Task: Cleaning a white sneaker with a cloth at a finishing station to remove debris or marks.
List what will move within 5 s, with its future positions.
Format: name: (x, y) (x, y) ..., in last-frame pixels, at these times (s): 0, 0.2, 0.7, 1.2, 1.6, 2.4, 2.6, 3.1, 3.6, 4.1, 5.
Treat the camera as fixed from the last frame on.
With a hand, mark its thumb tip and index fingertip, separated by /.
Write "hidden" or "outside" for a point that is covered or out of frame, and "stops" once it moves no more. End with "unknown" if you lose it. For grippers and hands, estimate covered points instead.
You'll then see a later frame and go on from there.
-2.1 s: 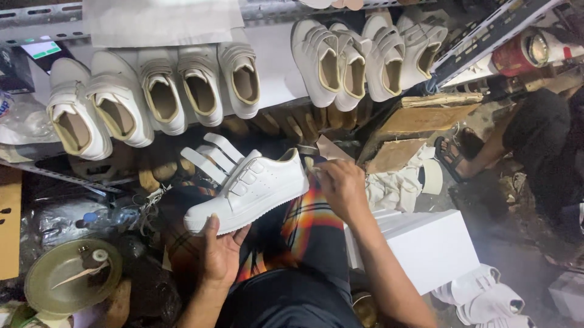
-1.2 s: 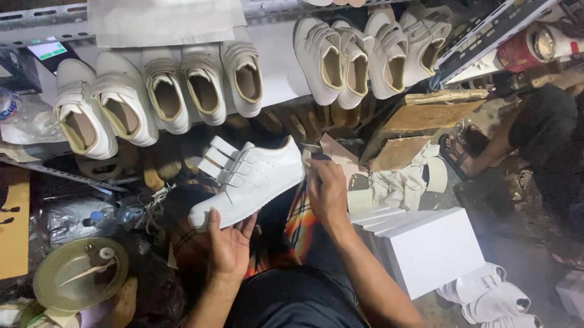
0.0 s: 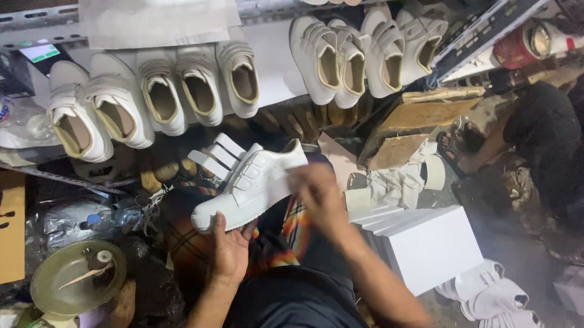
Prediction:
white sneaker with three open straps: (253, 187) (253, 189) (249, 199) (253, 195) (251, 193) (258, 190) stops
small beige cleaning cloth: (294, 180) (261, 186) (297, 165) (321, 154) (278, 209) (243, 205) (255, 204) (252, 200) (252, 206) (290, 158) (284, 170)
left hand: (219, 214)/(231, 198) (223, 214)/(232, 198) (198, 222)/(215, 201) (234, 231)/(216, 200) (247, 229)/(221, 203) (263, 226)/(227, 200) (250, 223)/(234, 199) (245, 218)/(241, 197) (241, 219)/(235, 199) stops
right hand: (303, 181)/(287, 176) (274, 191)/(267, 187) (314, 173)/(303, 170) (327, 162)/(324, 150) (283, 208)/(282, 211) (254, 211)/(242, 207) (268, 207)/(262, 202) (269, 204)/(256, 197) (270, 208)/(260, 203) (301, 169)/(298, 162) (284, 172)/(283, 184)

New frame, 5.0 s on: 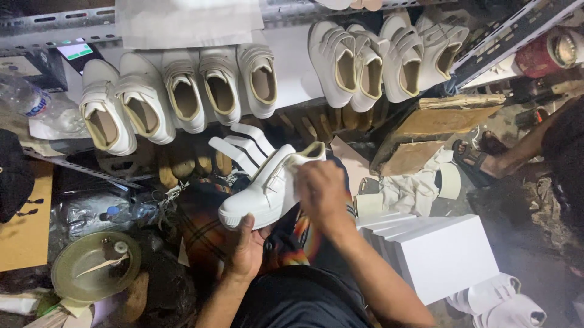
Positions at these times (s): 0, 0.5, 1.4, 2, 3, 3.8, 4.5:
small beige cleaning cloth: (297, 169) (265, 194) (286, 173) (300, 170) (295, 170) (301, 165) (293, 182)
left hand: (250, 217)/(246, 194) (246, 214)/(263, 197) (239, 219)/(239, 195) (248, 220)/(245, 199) (237, 217)/(238, 196) (241, 216)/(244, 197) (249, 219)/(246, 197)
right hand: (298, 171)/(296, 183) (278, 204)/(268, 193) (298, 173)/(297, 170) (306, 171)/(312, 172) (299, 177)/(303, 171) (306, 171)/(314, 174) (292, 185)/(299, 183)

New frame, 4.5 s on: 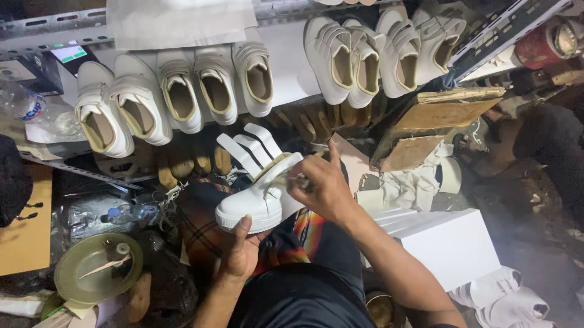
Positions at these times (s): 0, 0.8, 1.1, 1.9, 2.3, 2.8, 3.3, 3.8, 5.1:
white sneaker with three open straps: (266, 194) (266, 193) (271, 194) (275, 185) (275, 187) (272, 188) (265, 185) (262, 183) (259, 184)
small beige cleaning cloth: (290, 181) (280, 186) (300, 168) (276, 188) (284, 177) (278, 178) (278, 182) (294, 170) (304, 149)
left hand: (248, 219)/(244, 197) (247, 219)/(247, 197) (249, 218)/(247, 196) (259, 216)/(250, 191) (258, 220)/(250, 197) (256, 221)/(244, 201) (248, 218)/(237, 198) (242, 218)/(225, 192) (230, 214)/(220, 187)
right hand: (289, 184)/(296, 183) (286, 189)/(294, 184) (309, 173)/(311, 171) (283, 187)/(295, 180) (290, 186)/(296, 182) (285, 187)/(287, 183) (285, 190)/(282, 187) (292, 178)/(298, 175) (311, 166)/(307, 152)

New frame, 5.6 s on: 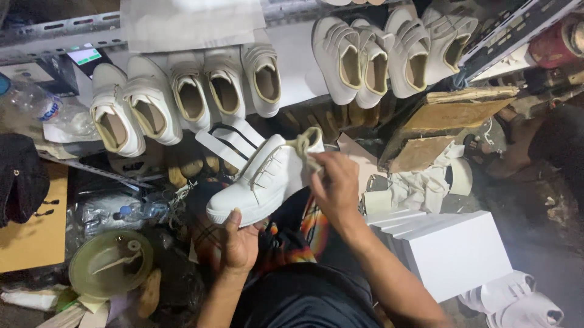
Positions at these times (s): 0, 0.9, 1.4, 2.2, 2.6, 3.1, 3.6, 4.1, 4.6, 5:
white sneaker with three open straps: (265, 179) (269, 180) (270, 178) (271, 194) (280, 184) (284, 179) stops
small beige cleaning cloth: (307, 153) (295, 171) (284, 176) (302, 194) (301, 197) (300, 199) (304, 195) (301, 198) (302, 200) (311, 194)
left hand: (236, 211)/(236, 188) (246, 212)/(237, 189) (240, 197)/(256, 194) (229, 201)/(236, 184) (274, 203)/(272, 198) (270, 191)/(273, 185) (265, 189)/(266, 191) (270, 191)/(274, 185) (268, 189)/(270, 190) (254, 191)/(253, 192)
right hand: (312, 168)/(311, 158) (304, 185)/(301, 171) (290, 190)/(282, 172) (311, 201)/(303, 199) (307, 205)/(302, 201) (306, 206)/(300, 204) (312, 202)/(305, 201) stops

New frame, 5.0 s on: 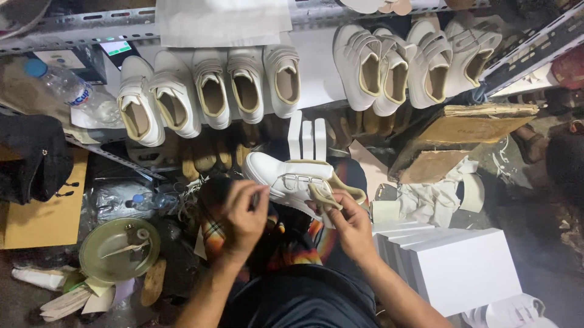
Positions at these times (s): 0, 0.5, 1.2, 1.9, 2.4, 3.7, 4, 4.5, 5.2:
white sneaker with three open straps: (301, 181) (304, 178) (306, 180) (281, 202) (289, 206) (275, 185) (276, 184) (290, 183) (266, 176)
small beige cleaning cloth: (323, 195) (315, 201) (327, 196) (334, 204) (343, 169) (291, 197) (312, 190) (295, 197) (319, 175)
left hand: (268, 188)/(266, 189) (289, 186)/(291, 180) (254, 179)/(255, 181) (253, 198)/(256, 191) (266, 207)/(270, 199) (254, 182)/(272, 177) (249, 182)/(272, 177) (266, 179)/(284, 173) (257, 185)/(270, 185)
right hand: (323, 207)/(318, 205) (318, 209)/(313, 206) (325, 207)/(318, 206) (334, 210)/(329, 213) (355, 177)/(344, 169) (301, 211)/(290, 198) (325, 201)/(315, 190) (304, 205)/(295, 198) (332, 188)/(324, 175)

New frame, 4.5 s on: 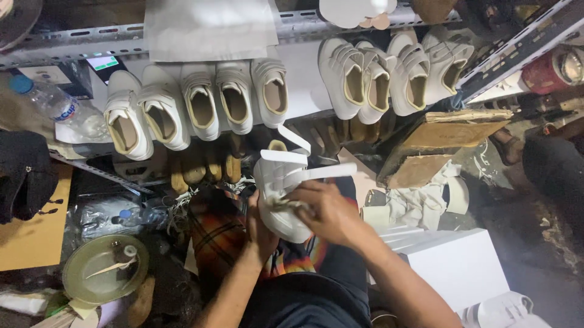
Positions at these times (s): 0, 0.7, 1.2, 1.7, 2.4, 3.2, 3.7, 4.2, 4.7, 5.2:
white sneaker with three open straps: (282, 191) (258, 185) (269, 190) (266, 191) (260, 193) (259, 190) (267, 188) (274, 182) (273, 176) (265, 177)
small beige cleaning cloth: (287, 204) (310, 182) (310, 187) (300, 187) (306, 177) (316, 167) (287, 183) (249, 191) (244, 203) (271, 186)
left hand: (257, 187)/(276, 182) (249, 194)/(261, 194) (279, 212)/(279, 190) (279, 211)/(274, 189) (279, 211)/(266, 194) (266, 208)/(262, 183) (283, 211)/(279, 190) (282, 207)/(277, 189) (274, 195)/(273, 185) (269, 196)/(271, 192)
right hand: (296, 211)/(287, 205) (323, 194)/(315, 182) (313, 202)/(313, 190) (313, 196)/(308, 186) (308, 191)/(308, 179) (316, 185)/(317, 171) (292, 194)/(289, 190) (272, 205)/(265, 196) (265, 209)/(259, 205) (272, 197)/(275, 186)

